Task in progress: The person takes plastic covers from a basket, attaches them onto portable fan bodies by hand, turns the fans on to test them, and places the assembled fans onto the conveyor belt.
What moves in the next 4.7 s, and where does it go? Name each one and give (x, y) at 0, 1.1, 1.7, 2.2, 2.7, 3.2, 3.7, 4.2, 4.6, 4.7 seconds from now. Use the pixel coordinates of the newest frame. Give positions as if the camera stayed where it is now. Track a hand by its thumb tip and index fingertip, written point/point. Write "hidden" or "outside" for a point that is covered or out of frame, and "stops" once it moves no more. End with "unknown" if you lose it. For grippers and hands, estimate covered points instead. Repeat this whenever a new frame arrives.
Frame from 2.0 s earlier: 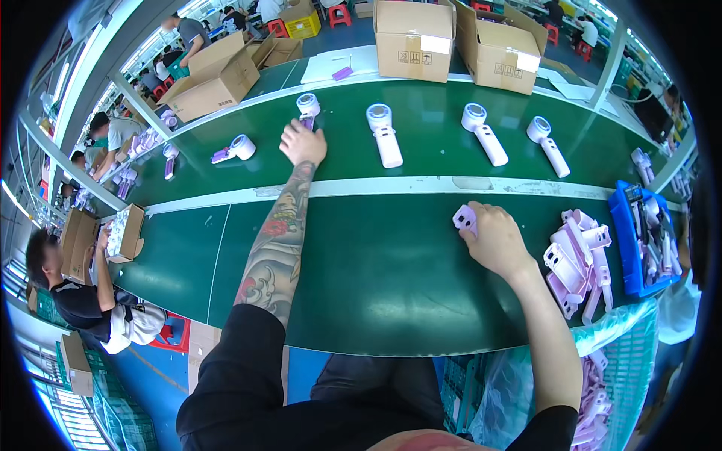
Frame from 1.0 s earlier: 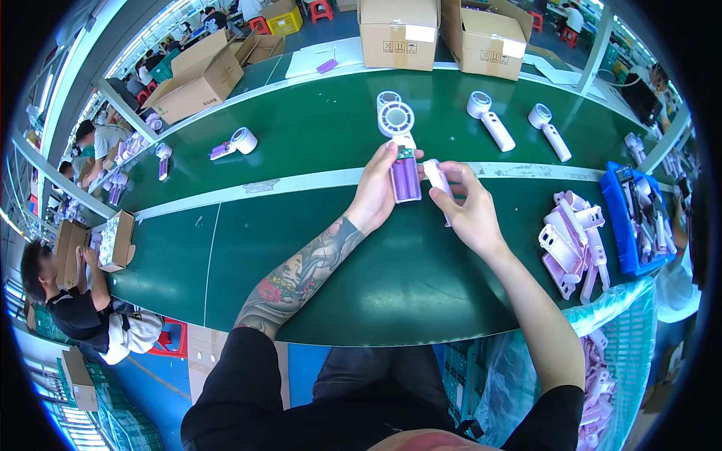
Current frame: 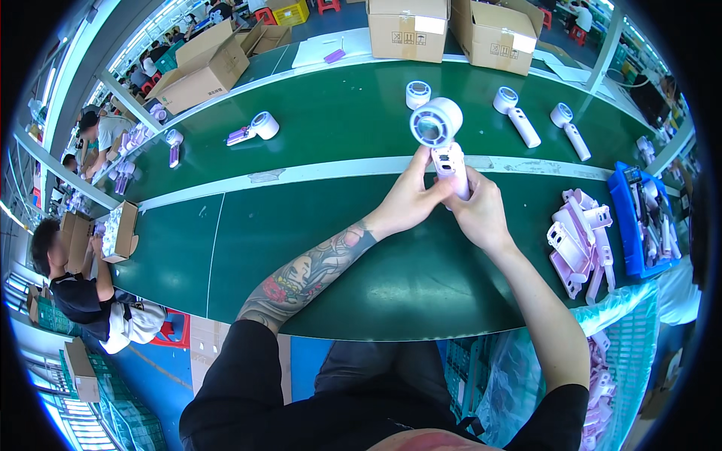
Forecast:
lilac portable fan body: (442, 147) (444, 144) (407, 151) (400, 156) (433, 157) (452, 125) (442, 91) stops
lilac portable fan body: (255, 129) (255, 129) (255, 129) (255, 129) (255, 129) (255, 129) (255, 129) (310, 115) (310, 125) (313, 131)
lilac plastic cover: (451, 171) (443, 171) (424, 171) (418, 178) (451, 180) (456, 139) (445, 103) stops
lilac plastic cover: hidden hidden hidden hidden hidden hidden hidden (590, 183) (444, 164) (445, 165)
left hand: (450, 177)/(447, 142) (444, 197)/(439, 139) (432, 188)/(433, 156) (426, 188)/(428, 149) (440, 175)/(444, 159) (409, 156)/(419, 163) (402, 156)/(409, 156) (326, 127)/(320, 105) (368, 132)/(362, 131) (386, 133)/(385, 129)
right hand: (443, 201)/(443, 175) (437, 177)/(434, 166) (435, 199)/(433, 160) (426, 191)/(420, 158) (449, 191)/(447, 167) (476, 165)/(465, 164) (578, 217)/(580, 203) (593, 194)/(594, 173) (456, 175)/(456, 151) (454, 172)/(452, 154)

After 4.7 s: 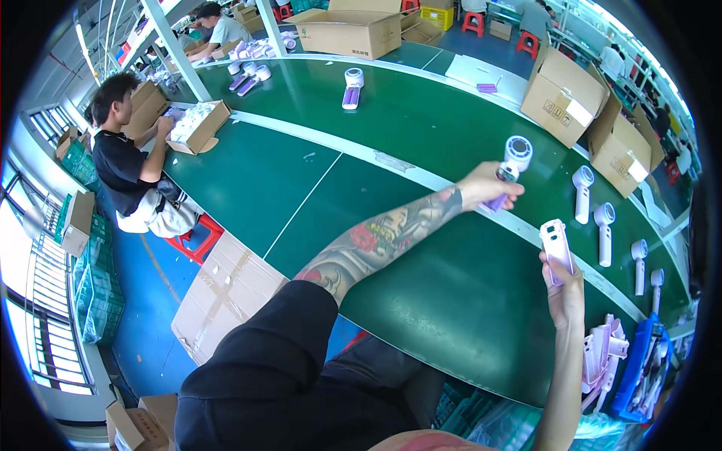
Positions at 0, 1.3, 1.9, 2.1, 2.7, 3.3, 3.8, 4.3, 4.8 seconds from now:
lilac portable fan body: (509, 171) (516, 214) (508, 217) (515, 225) (528, 234) (534, 236) (573, 196) stops
lilac plastic cover: (556, 250) (499, 234) (499, 237) (499, 247) (518, 257) (531, 251) (575, 209) stops
lilac plastic cover: hidden hidden hidden hidden hidden hidden hidden (606, 324) (625, 290)
left hand: (518, 191)/(516, 187) (521, 229)/(528, 215) (523, 244)/(528, 228) (524, 231)/(526, 232) (529, 259)/(537, 232) (523, 248)/(531, 229) (524, 250)/(531, 237) (520, 250)/(527, 239) (511, 236)/(517, 222)
right hand: (556, 258)/(558, 241) (515, 253)/(530, 227) (510, 262)/(524, 239) (521, 253)/(515, 238) (545, 245)/(530, 243) (554, 250)/(537, 250) (625, 312)/(630, 301) (615, 329)/(618, 325) (636, 295)/(639, 287)

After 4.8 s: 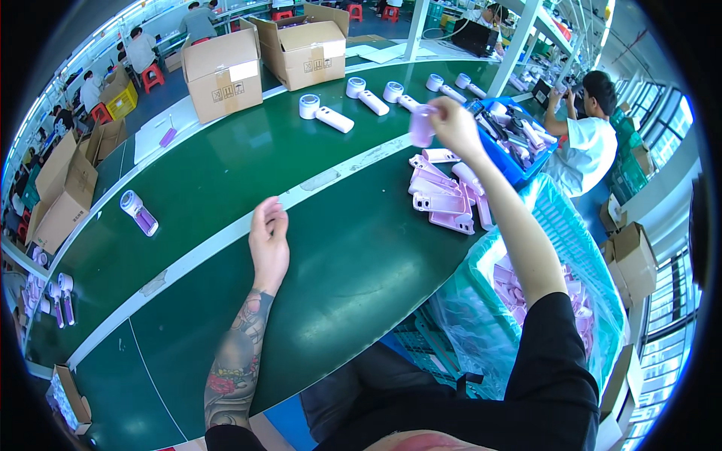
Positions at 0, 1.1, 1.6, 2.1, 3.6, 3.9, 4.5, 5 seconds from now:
lilac portable fan body: (138, 212) (173, 181) (322, 166) (358, 158) (396, 145) (368, 155) (349, 162) (265, 142)
lilac plastic cover: (422, 125) (432, 163) (422, 155) (399, 164) (389, 166) (370, 173) (361, 171) (281, 150)
left hand: (284, 216)/(277, 200) (166, 189)/(174, 188) (283, 175)/(294, 175) (299, 185)/(310, 176) (347, 205)/(332, 176) (341, 212)/(330, 181) (317, 189)/(322, 181) (244, 163)/(230, 174)
right hand: (435, 117)/(432, 109) (312, 213)/(297, 208) (325, 188)/(320, 180) (320, 202)/(322, 179) (330, 195)/(321, 189) (330, 203)/(323, 197) (336, 203)/(329, 187) (444, 153)/(424, 133)

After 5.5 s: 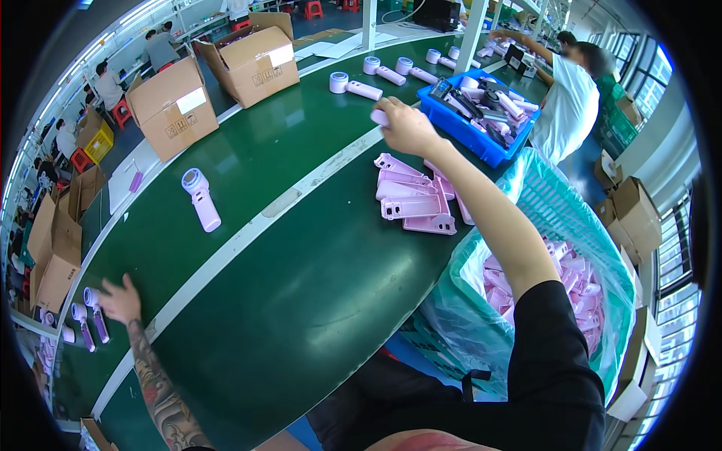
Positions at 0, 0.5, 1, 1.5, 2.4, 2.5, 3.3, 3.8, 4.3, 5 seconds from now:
lilac portable fan body: (96, 312) (97, 304) (131, 250) (237, 232) (226, 235) (226, 234) (233, 231) (237, 230) (247, 211) (253, 154)
lilac plastic cover: (381, 117) (276, 241) (271, 252) (281, 216) (261, 236) (261, 236) (260, 232) (261, 240) (275, 219) (261, 164)
left hand: (122, 276)/(103, 279) (106, 310)/(100, 314) (132, 242)/(142, 231) (233, 220)/(247, 218) (238, 226)/(249, 213) (240, 227)/(252, 213) (271, 235)/(254, 212) (273, 232)/(260, 208) (267, 229)/(263, 206) (248, 229)/(242, 214)
right hand: (389, 128)/(379, 114) (286, 243)/(274, 225) (285, 258)/(271, 246) (290, 222)/(281, 204) (276, 238)/(265, 212) (275, 238)/(265, 212) (285, 247)/(281, 235) (274, 246)/(268, 234) (278, 213)/(276, 216) (289, 191)/(279, 190)

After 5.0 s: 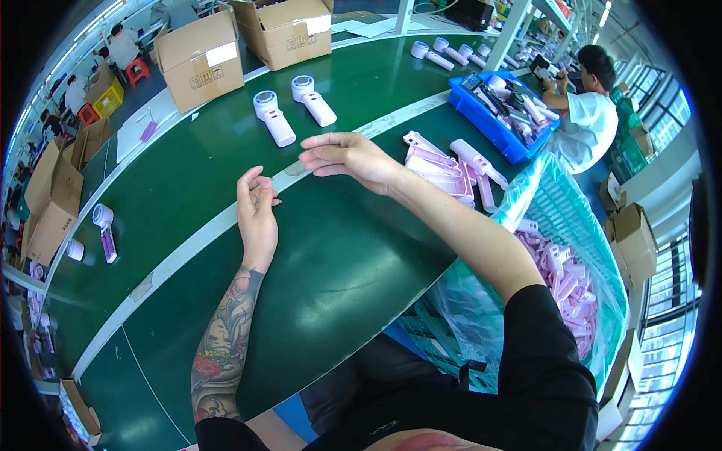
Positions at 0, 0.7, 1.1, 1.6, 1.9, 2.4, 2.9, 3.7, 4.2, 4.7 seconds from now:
lilac portable fan body: (106, 231) (106, 231) (106, 231) (118, 213) (142, 176) (231, 174) (243, 173) (236, 182) (258, 176) (266, 175)
lilac plastic cover: (470, 157) (462, 141) (297, 216) (287, 211) (295, 206) (284, 176) (277, 185) (285, 177) (293, 179) (297, 181)
left hand: (269, 184)/(264, 169) (265, 185)/(265, 171) (216, 191)/(195, 174) (133, 227)/(117, 229) (162, 187)/(164, 181) (240, 168)/(256, 162) (269, 173)/(271, 156) (284, 173)/(278, 153) (285, 176)/(275, 154) (304, 189)/(279, 163)
right hand: (320, 149)/(307, 148) (428, 143)/(427, 133) (313, 211)/(293, 207) (308, 221)/(288, 209) (317, 210)/(294, 191) (300, 199)/(286, 168) (293, 207)/(280, 174) (296, 201)/(282, 160) (295, 198)/(289, 169) (301, 203)/(290, 187)

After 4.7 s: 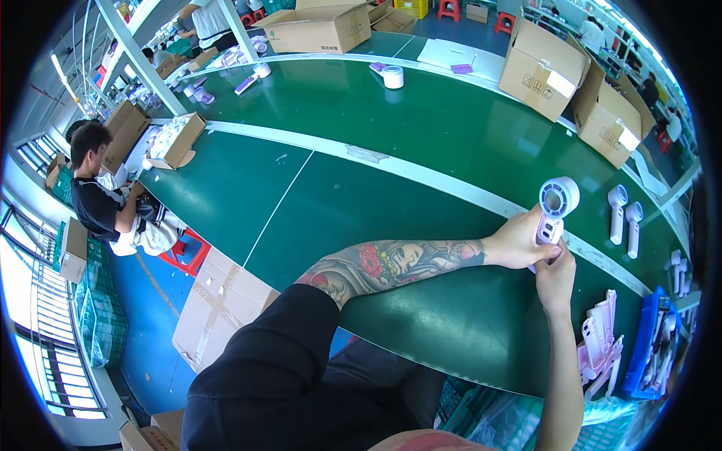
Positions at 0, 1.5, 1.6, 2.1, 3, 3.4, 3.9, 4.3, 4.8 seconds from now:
lilac portable fan body: (553, 219) (569, 223) (570, 215) (593, 193) stops
lilac portable fan body: (389, 74) (389, 74) (389, 74) (389, 74) (448, 87) (510, 160) (549, 198) (566, 208) (562, 207)
lilac plastic cover: (547, 239) (572, 239) (570, 231) (592, 206) stops
lilac plastic cover: hidden hidden hidden (607, 312) (539, 238) (527, 215) (518, 214) (520, 218) (517, 212)
left hand: (549, 250)/(552, 216) (510, 179)/(516, 176) (503, 173)/(510, 170) (495, 158)/(485, 137) (451, 96)/(438, 88) (465, 125)/(478, 133) (493, 153)/(516, 172) (517, 185)/(521, 175) (519, 226)/(526, 206)
right hand: (535, 254)/(539, 236) (572, 236)/(557, 228) (569, 236)/(560, 228) (613, 309)/(617, 295) (540, 238)/(533, 222) (524, 228)/(532, 204) (517, 228)/(525, 204) (518, 222)/(529, 203) (512, 227)/(524, 218)

